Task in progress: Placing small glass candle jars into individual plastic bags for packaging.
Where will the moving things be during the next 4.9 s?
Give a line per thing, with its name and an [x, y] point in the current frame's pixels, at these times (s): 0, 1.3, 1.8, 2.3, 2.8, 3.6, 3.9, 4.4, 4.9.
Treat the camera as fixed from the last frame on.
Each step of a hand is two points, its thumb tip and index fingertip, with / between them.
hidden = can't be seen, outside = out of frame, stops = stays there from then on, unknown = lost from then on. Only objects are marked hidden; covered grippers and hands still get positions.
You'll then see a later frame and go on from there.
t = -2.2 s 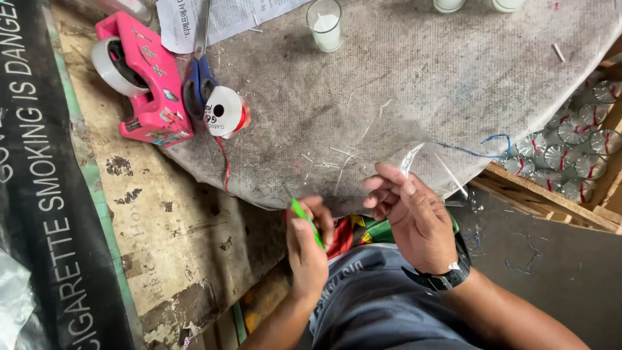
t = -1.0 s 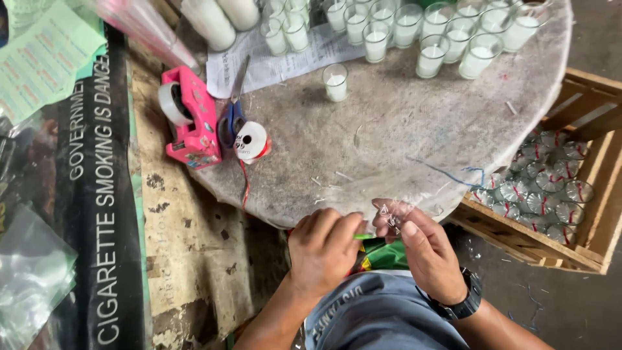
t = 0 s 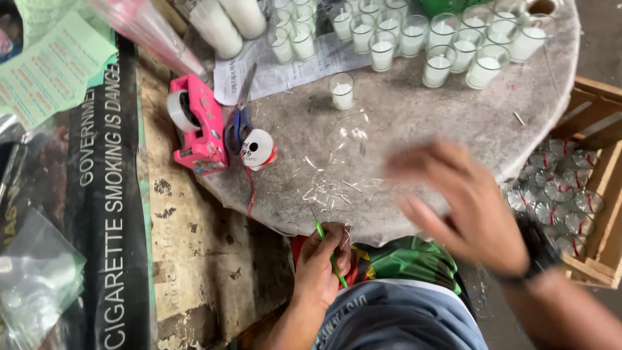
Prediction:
green craft knife: [328, 251] [349, 280] [353, 290] [357, 293] [358, 297] [339, 304] [346, 295] [353, 293] [365, 307]
clear plastic bag: [340, 185] [371, 222] [370, 236] [387, 231] [368, 209] [367, 208] [364, 207] [386, 214] [398, 227]
left hand: [339, 227]/[345, 234] [354, 257]/[371, 255] [339, 252]/[371, 281] [353, 258]/[373, 283] [361, 263]/[371, 290] [344, 272]/[352, 251] [329, 251]/[362, 247] [352, 252]/[377, 262] [369, 268]/[371, 299]
right hand: [401, 198]/[387, 179] [405, 223]/[380, 215] [407, 239]/[380, 233] [405, 242]/[380, 236] [385, 247]/[334, 274] [373, 252]/[349, 257] [369, 253]/[351, 272] [393, 252]/[358, 266] [397, 261]/[376, 262]

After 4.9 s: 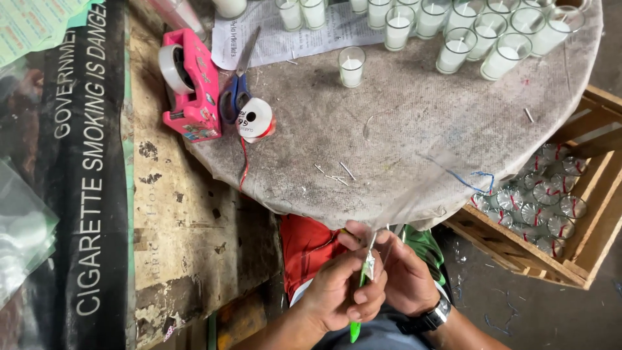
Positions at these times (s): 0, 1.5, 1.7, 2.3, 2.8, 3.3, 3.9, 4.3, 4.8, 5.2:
green craft knife: [363, 287] [342, 268] [345, 266] [350, 274] [355, 279] [357, 278] [356, 258] [352, 260] [349, 258] [347, 255]
clear plastic bag: [403, 209] [393, 191] [394, 190] [375, 201] [381, 198] [387, 193] [395, 195] [400, 195] [395, 197] [389, 200]
left hand: [370, 249]/[370, 279] [351, 248]/[362, 230] [350, 244]/[358, 227] [354, 243]/[358, 225] [358, 252]/[366, 235] [361, 253]/[364, 235] [362, 251]/[363, 228] [360, 252]/[363, 229] [355, 250]/[360, 226] [353, 246]/[357, 223]
right hand: [398, 244]/[377, 243] [398, 231]/[388, 229] [397, 230]/[391, 219] [387, 256]/[349, 247] [373, 239]/[365, 243] [378, 236]/[371, 244] [381, 235]/[378, 243] [384, 236]/[379, 239] [385, 238]/[380, 242] [381, 241]/[376, 245]

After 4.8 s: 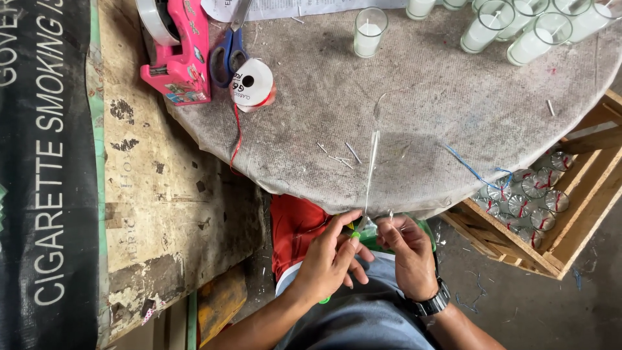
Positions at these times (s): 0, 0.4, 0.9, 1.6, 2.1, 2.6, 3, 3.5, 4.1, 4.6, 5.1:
green craft knife: [350, 247] [348, 243] [345, 241] [338, 234] [334, 230] [329, 226] [326, 223] [322, 220] [276, 144] outside [275, 6]
clear plastic bag: [403, 185] [397, 187] [391, 192] [386, 202] [384, 210] [380, 214] [380, 215] [378, 219] [390, 229] [394, 221] [400, 210]
left hand: [358, 239]/[362, 212] [356, 235]/[360, 210] [354, 230]/[357, 209] [347, 221]/[351, 201] [341, 216]/[345, 196] [336, 213]/[340, 192] [331, 211]/[336, 191] [328, 206]/[332, 187] [285, 142]/[294, 131] outside [426, 203]/[422, 132]
right hand: [387, 226]/[381, 230] [382, 230]/[377, 233] [379, 235]/[374, 238] [379, 241]/[373, 246] [377, 244]/[373, 250] [378, 250]/[375, 253] [378, 251]/[375, 255] [381, 254]/[378, 260] [393, 251]/[387, 259] unknown

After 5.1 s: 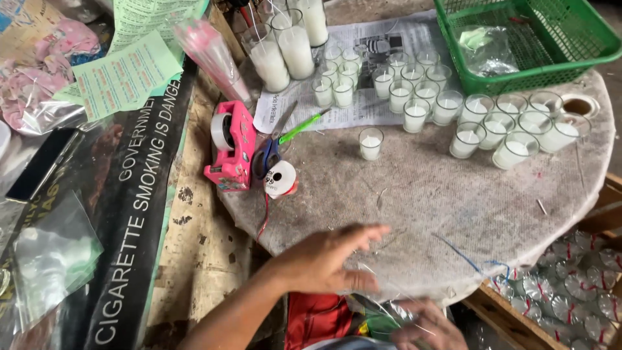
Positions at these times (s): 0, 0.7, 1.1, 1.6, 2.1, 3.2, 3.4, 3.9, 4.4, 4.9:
clear plastic bag: [389, 297] [385, 226] [383, 218] [359, 245] [336, 223] [331, 139] [337, 138] [328, 137] [317, 135] [305, 150]
cut-off clear plastic piece: hidden [280, 99] [272, 109] stops
small glass candle jar: [370, 145] [370, 145] [370, 145] [370, 145] [370, 145] [351, 155] [349, 155] [350, 152] [343, 152] [338, 159]
left hand: [375, 287]/[387, 228] [261, 121]/[255, 108] [279, 102]/[269, 85] [344, 230]/[357, 203] [288, 202]/[292, 210] [297, 131]/[295, 129] [300, 130]/[301, 128] [286, 131]/[287, 129] [272, 133]/[271, 131] [261, 138]/[257, 133]
right hand: [392, 346]/[392, 345] [392, 237]/[391, 245] [390, 228]/[379, 221] [369, 269]/[395, 277] [372, 155]/[381, 126] [370, 138]/[341, 134] [379, 131]/[334, 144] [367, 145]/[336, 146] [356, 153]/[330, 137] [350, 163]/[328, 148]

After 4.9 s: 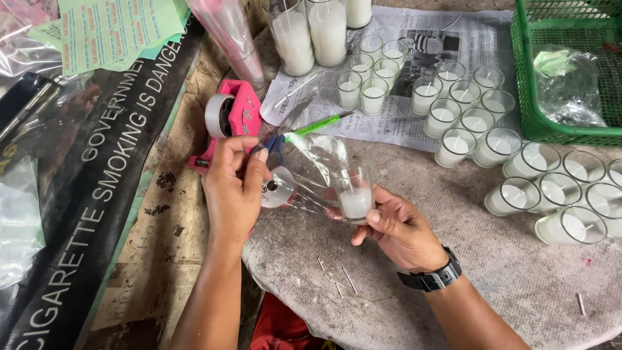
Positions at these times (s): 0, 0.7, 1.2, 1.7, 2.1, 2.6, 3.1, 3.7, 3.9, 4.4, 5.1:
clear plastic bag: [316, 180] [335, 181] [403, 168] [371, 218] [364, 247] [370, 243] [345, 233] [335, 227] [340, 274] [324, 336] outside
small glass candle jar: [355, 194] [349, 194] [403, 162] [363, 187] [357, 197] [351, 198] [337, 214] [362, 234] [376, 280] outside outside
left hand: [263, 151]/[260, 144] [347, 210]/[338, 185] [184, 187]/[183, 183] [201, 150]/[200, 159] [189, 155]/[189, 149] [186, 185]/[185, 180] [188, 193]/[190, 193] outside outside outside outside
right hand: [369, 214]/[345, 180] [362, 212]/[346, 194] [417, 184]/[401, 181] [383, 198]/[394, 229] [371, 213]/[353, 202] [367, 226]/[351, 194] [346, 230]/[335, 205] [343, 243]/[350, 190] [357, 291]/[358, 238] outside/[347, 332] outside

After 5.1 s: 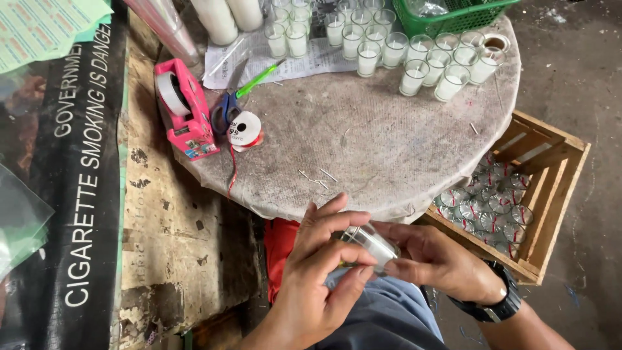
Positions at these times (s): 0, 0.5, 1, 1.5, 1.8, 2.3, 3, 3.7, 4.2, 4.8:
clear plastic bag: [358, 248] [340, 272] [349, 244] [357, 250] [352, 248] [355, 248] [347, 241] [348, 233] [339, 213] [329, 212]
small glass candle jar: [371, 247] [364, 243] [359, 245] [364, 250] [360, 250] [364, 251] [359, 246] [392, 226] [381, 226] [368, 241]
left hand: [366, 265]/[370, 264] [328, 255]/[336, 256] [361, 247]/[363, 249] [367, 255]/[367, 221] [362, 258]/[368, 258] [361, 282]/[364, 221] [348, 274]/[340, 205] [314, 241]/[306, 240] [302, 196]/[306, 199] [297, 193]/[288, 179]
right hand: [388, 267]/[358, 231] [378, 268]/[356, 218] [367, 270]/[348, 221] [363, 272]/[355, 228] [365, 273]/[355, 214] [370, 276]/[362, 212] [365, 273]/[370, 203] [409, 246]/[397, 198] [400, 229]/[376, 210] [384, 240]/[354, 225]

